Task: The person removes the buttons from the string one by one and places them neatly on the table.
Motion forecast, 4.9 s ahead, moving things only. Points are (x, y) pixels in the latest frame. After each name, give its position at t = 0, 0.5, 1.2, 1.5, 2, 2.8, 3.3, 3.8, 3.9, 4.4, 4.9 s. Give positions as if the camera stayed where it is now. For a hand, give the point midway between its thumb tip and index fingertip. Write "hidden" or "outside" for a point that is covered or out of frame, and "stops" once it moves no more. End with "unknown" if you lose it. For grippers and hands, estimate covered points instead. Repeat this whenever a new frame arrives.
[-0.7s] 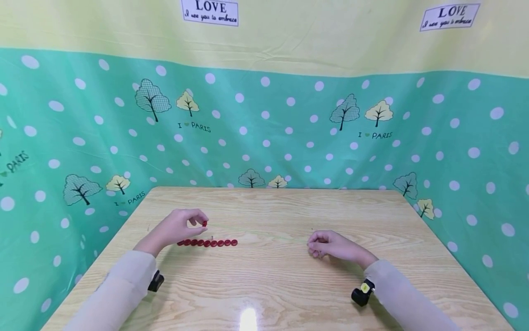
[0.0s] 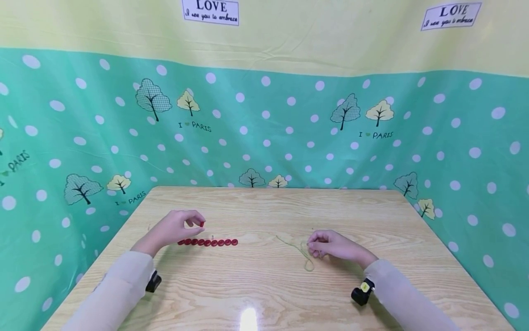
red button: (202, 223) (196, 225) (178, 232) (174, 239) stops
left hand: (199, 229) (192, 230) (175, 237) (171, 244) (171, 245) (172, 245) (172, 245) (176, 243) (181, 240) (220, 236) (257, 239)
right hand: (308, 248) (311, 246) (311, 248) (312, 246) (313, 245) (320, 245) (326, 243) (320, 231) (318, 231) (316, 233) (314, 234)

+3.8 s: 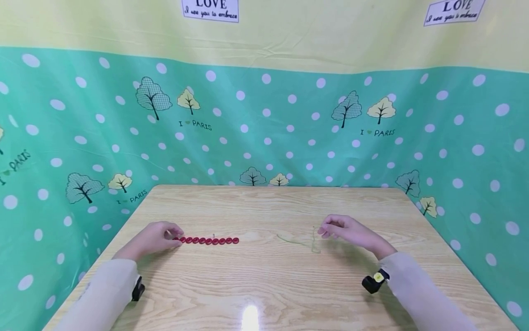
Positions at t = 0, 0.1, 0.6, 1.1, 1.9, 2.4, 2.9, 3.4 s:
left hand: (177, 242) (182, 239) (220, 235) (258, 237) (268, 239) (260, 238) (260, 239) (237, 230)
right hand: (321, 230) (319, 230) (317, 231) (315, 232) (326, 233) (352, 242) (357, 245) (360, 239)

